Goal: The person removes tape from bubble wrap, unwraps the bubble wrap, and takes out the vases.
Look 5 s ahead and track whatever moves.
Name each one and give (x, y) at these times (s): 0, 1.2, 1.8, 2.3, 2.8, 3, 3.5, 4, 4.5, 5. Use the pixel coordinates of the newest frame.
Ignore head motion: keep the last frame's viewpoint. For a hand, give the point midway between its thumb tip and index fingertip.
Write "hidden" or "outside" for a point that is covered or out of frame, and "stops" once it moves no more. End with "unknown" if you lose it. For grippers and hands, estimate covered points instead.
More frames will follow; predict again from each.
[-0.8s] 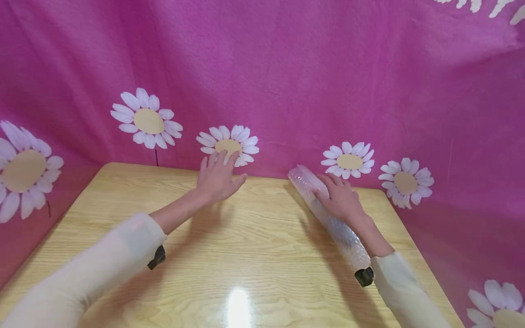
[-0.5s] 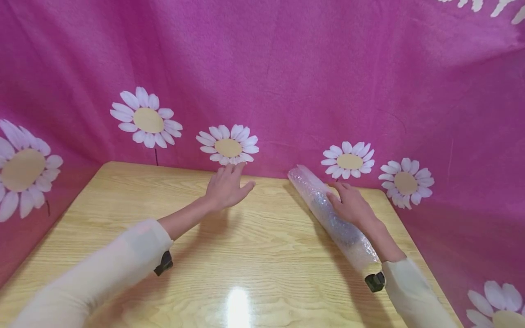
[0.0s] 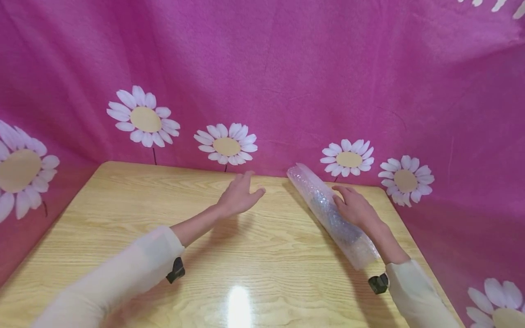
left hand: (263, 180) (293, 198) (303, 203) (310, 203) (321, 206) (322, 209) stops
right hand: (333, 191) (342, 195) (341, 199) (340, 201) (338, 201) (338, 202) (336, 203) stops

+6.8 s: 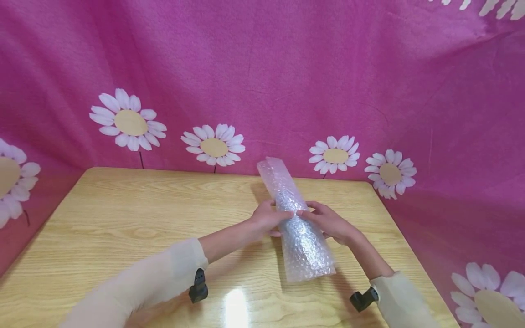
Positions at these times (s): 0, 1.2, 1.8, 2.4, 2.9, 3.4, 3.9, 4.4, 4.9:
bubble-wrapped vase: (294, 216) (272, 220) (261, 222) (254, 226) stops
left hand: (289, 207) (267, 210) (258, 211) (253, 214) (251, 214) (249, 213) (247, 209) (251, 213) (254, 224)
right hand: (302, 206) (282, 213) (271, 215) (265, 218) stops

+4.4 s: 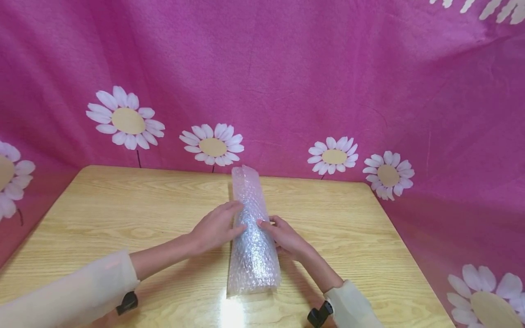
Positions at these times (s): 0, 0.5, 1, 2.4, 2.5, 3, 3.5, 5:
left hand: (250, 214) (252, 224) stops
right hand: (264, 218) (264, 218) (264, 218) (257, 232) stops

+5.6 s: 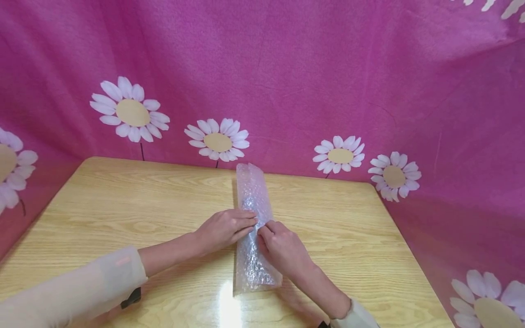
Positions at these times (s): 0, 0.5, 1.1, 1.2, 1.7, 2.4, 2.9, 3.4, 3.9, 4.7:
right hand: (264, 233) (262, 232) (264, 230) (264, 230) (269, 229) (264, 220) (264, 206) (263, 198) (261, 194) (262, 189)

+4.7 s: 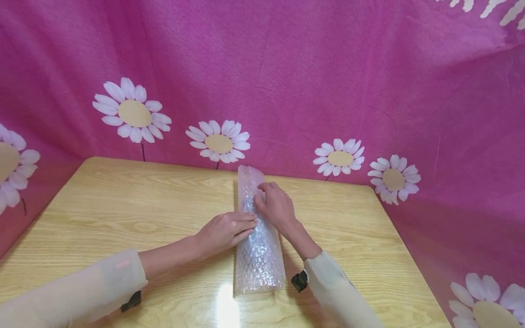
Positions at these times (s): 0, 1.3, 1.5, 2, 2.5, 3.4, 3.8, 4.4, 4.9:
right hand: (262, 190) (260, 190) (260, 189) (261, 188) (265, 187) (275, 191) (280, 195) (291, 198) (297, 200)

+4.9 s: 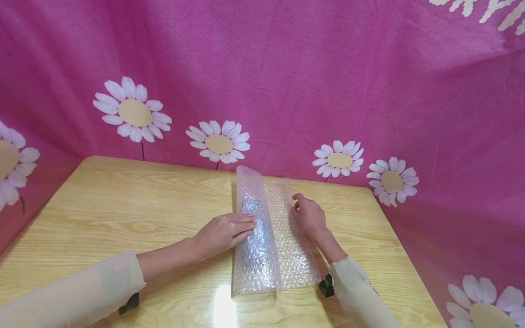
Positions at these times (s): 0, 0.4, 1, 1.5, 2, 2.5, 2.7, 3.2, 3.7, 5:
bubble-wrapped vase: (267, 230) (267, 230) (267, 230) (267, 230) (266, 230) (264, 230) (264, 230) (264, 231) (262, 231) (256, 231)
left hand: (258, 226) (258, 226) (258, 225) (257, 225) (257, 226) (255, 227) (254, 227) (257, 225) (258, 220) (248, 221)
right hand: (296, 201) (297, 203) (299, 202) (290, 203) (273, 212) (268, 219) (267, 219) (266, 220) (262, 221) (259, 223)

